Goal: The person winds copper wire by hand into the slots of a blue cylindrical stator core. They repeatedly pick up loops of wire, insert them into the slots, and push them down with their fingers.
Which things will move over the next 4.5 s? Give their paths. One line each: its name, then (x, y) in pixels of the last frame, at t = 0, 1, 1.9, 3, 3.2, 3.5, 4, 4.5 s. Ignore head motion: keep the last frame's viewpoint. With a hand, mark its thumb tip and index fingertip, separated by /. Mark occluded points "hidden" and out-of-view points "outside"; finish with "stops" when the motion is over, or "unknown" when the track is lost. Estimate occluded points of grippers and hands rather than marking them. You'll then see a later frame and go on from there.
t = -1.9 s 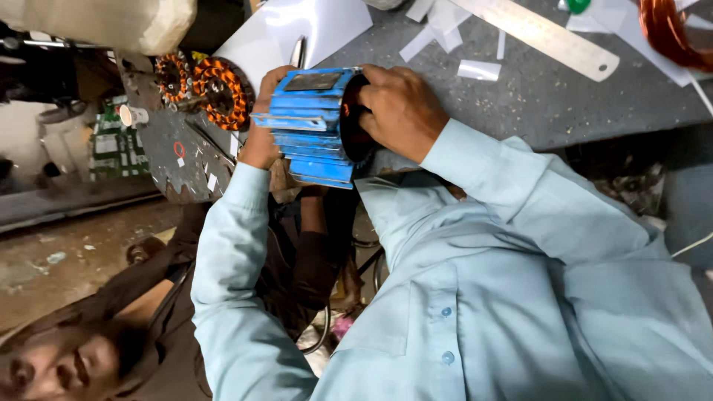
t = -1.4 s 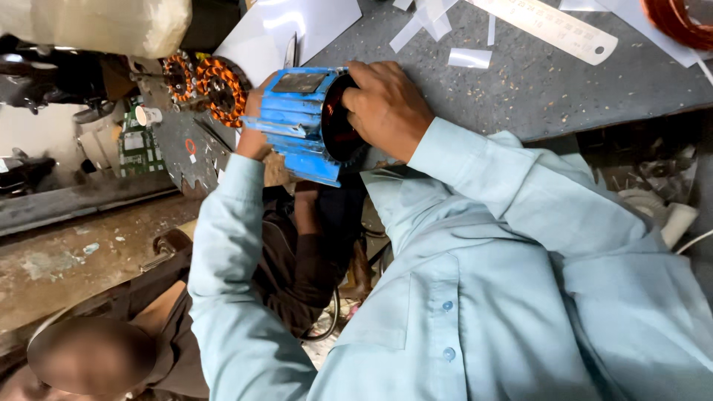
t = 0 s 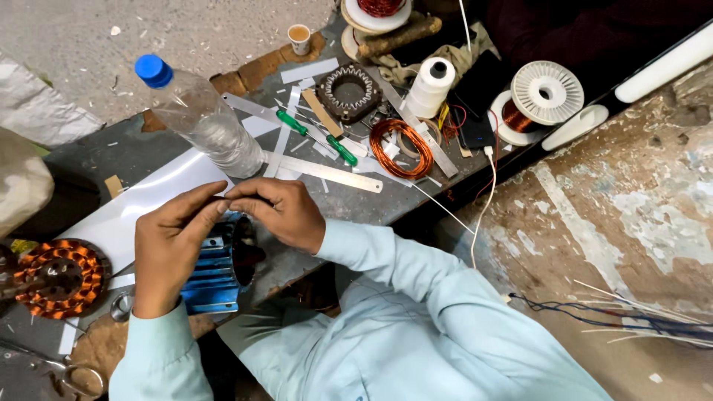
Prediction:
blue finned motor stator housing: (217, 265) (217, 265) (197, 270) (204, 278) (206, 283) (214, 270) stops
small white insulation paper strip: (222, 197) (224, 223) hidden hidden hidden hidden hidden hidden
left hand: (222, 206)/(220, 185) (155, 232)/(155, 226) (182, 253)/(175, 255) (183, 253)/(187, 250) (182, 261)/(184, 251) (198, 240)/(201, 234) (199, 244)/(203, 242) (196, 255)/(199, 243)
right hand: (237, 206)/(231, 194) (239, 228)/(240, 225) (235, 260)/(238, 256) (239, 263)/(240, 258) (238, 266)/(235, 260) (262, 250)/(254, 242) (264, 249)/(260, 240) (266, 254)/(260, 249)

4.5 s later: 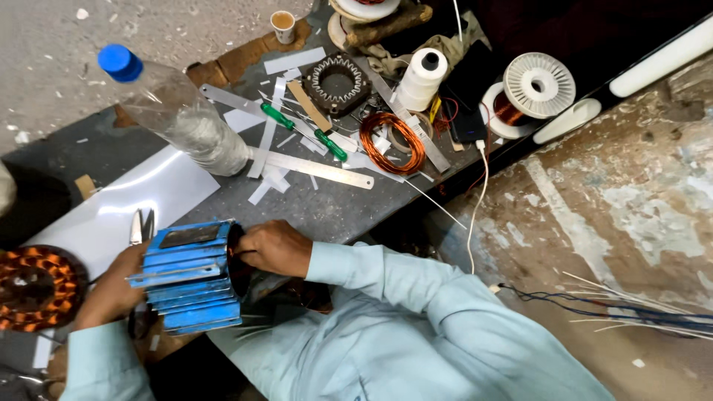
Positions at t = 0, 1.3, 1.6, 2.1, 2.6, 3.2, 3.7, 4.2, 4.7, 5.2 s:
blue finned motor stator housing: (192, 276) (179, 292) (164, 297) (179, 270) (166, 271) (155, 261) (154, 267) (163, 263) (167, 260) (168, 257)
left hand: (167, 262)/(169, 248) (142, 291)/(143, 284) (57, 313)/(32, 300) (138, 296)/(114, 279) (223, 320)/(209, 315) (221, 294)/(212, 299) (207, 309)/(205, 297) (213, 306)/(209, 302) (215, 297)/(210, 296) (197, 293)/(142, 295)
right hand: (243, 259)/(237, 254) (224, 277)/(206, 239) (230, 276)/(208, 236) (253, 280)/(230, 242) (274, 277)/(264, 270) (231, 283)/(212, 270) (227, 283)/(207, 272) (234, 280)/(215, 267) (228, 275)/(212, 269) (219, 262)/(197, 218)

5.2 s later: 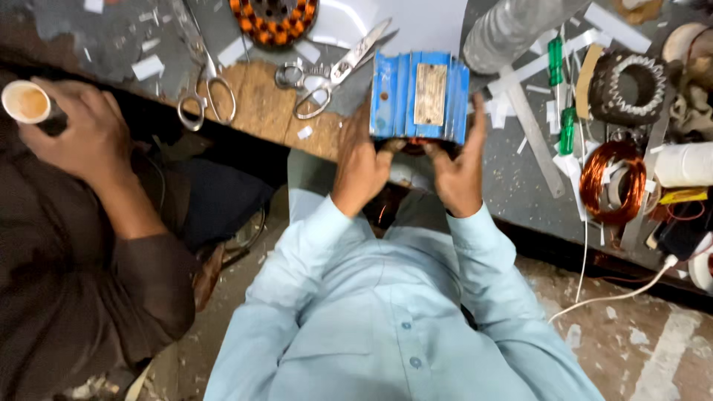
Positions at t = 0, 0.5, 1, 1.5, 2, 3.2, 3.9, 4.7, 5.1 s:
blue finned motor stator housing: (420, 100) (421, 109) (422, 101) (426, 121) (422, 119) (417, 135) (412, 135) (409, 133) (417, 124)
left hand: (393, 145)/(369, 101) (407, 160)/(368, 117) (391, 152)/(357, 91) (389, 178)/(375, 144) (399, 177)/(396, 174) (394, 183)/(401, 179) (393, 181)/(391, 179) (389, 176)/(389, 175) (379, 156)/(363, 109)
right hand: (431, 145)/(476, 101) (439, 152)/(456, 115) (451, 152)/(498, 108) (402, 189)/(454, 149) (484, 130)/(502, 110) (420, 193)/(421, 176) (409, 197)/(422, 173) (407, 185)/(422, 172) (421, 168)/(482, 137)

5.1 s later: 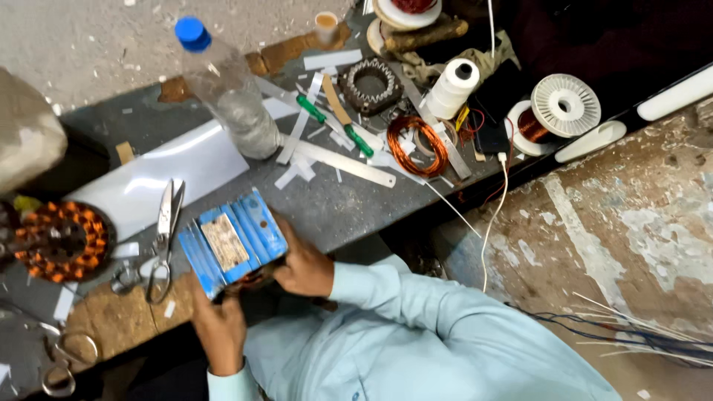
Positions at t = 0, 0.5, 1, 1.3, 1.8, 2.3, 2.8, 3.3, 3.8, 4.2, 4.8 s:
blue finned motor stator housing: (233, 244) (232, 243) (220, 243) (220, 244) (221, 254) (237, 262) (227, 268) (238, 265) (242, 272) (241, 267) (250, 258)
left hand: (234, 286)/(187, 273) (228, 284)/(211, 267) (218, 289)/(167, 276) (245, 285)/(155, 289) (236, 278)/(168, 281) (202, 284)/(186, 268) (192, 275)/(187, 271) (188, 276)/(187, 275) (204, 270)/(195, 247) (205, 284)/(198, 243) (209, 274)/(189, 232)
right hand: (265, 267)/(273, 215) (257, 277)/(251, 247) (260, 236)/(249, 201) (177, 231)/(163, 207) (173, 231)/(183, 225) (277, 260)/(271, 242) (242, 239)/(206, 222) (258, 229)/(231, 216) (261, 227)/(237, 223) (264, 231)/(237, 221) (269, 226)/(229, 208)

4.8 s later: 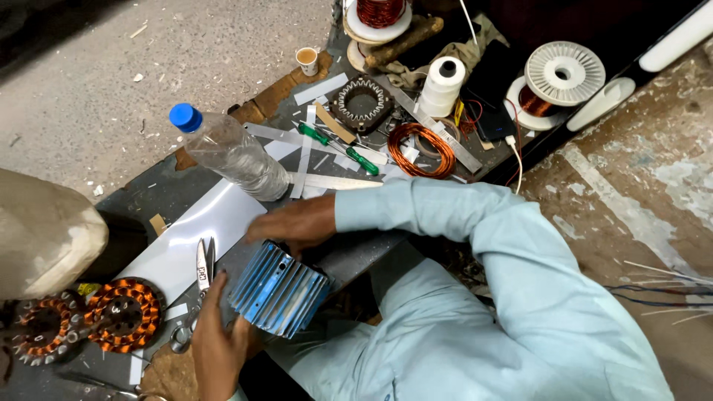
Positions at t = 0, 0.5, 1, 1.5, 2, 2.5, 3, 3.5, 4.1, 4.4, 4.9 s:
left hand: (248, 311)/(221, 277) (241, 311)/(240, 282) (220, 320)/(191, 314) (230, 316)/(225, 311) (302, 321)/(242, 255) (295, 330)/(217, 299) (241, 309)/(226, 297) (251, 286)/(247, 274) (258, 276)/(254, 273) (254, 286)/(250, 279) (253, 296)/(251, 276)
right hand: (291, 256)/(251, 248) (290, 264)/(258, 268) (271, 259)/(235, 260) (261, 256)/(236, 250) (325, 297)/(313, 264) (303, 309)/(300, 264) (294, 255)/(283, 240) (270, 267)/(253, 261) (271, 270)/(260, 258) (273, 265)/(260, 258) (272, 270)/(256, 263)

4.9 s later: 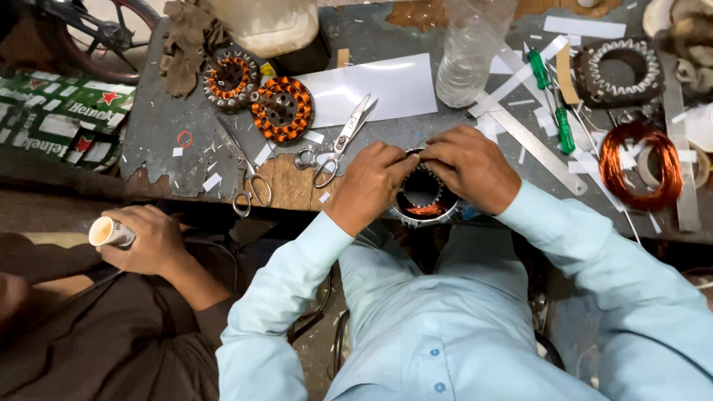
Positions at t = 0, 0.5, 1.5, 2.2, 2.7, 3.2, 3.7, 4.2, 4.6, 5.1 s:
left hand: (401, 175)/(414, 158) (395, 148)/(397, 137) (417, 133)/(418, 129) (286, 104)/(275, 76) (396, 135)/(398, 130) (400, 141)/(401, 136) (400, 143)/(398, 140) (402, 152)/(399, 146) (399, 139)/(395, 135) (409, 141)/(409, 127)
right hand: (431, 168)/(425, 152) (432, 124)/(426, 121) (417, 154)/(426, 145) (415, 142)/(421, 146) (417, 146)/(412, 134) (416, 143)/(411, 131) (413, 150)/(408, 137) (409, 153)/(406, 136) (413, 145)/(407, 132) (419, 149)/(412, 136)

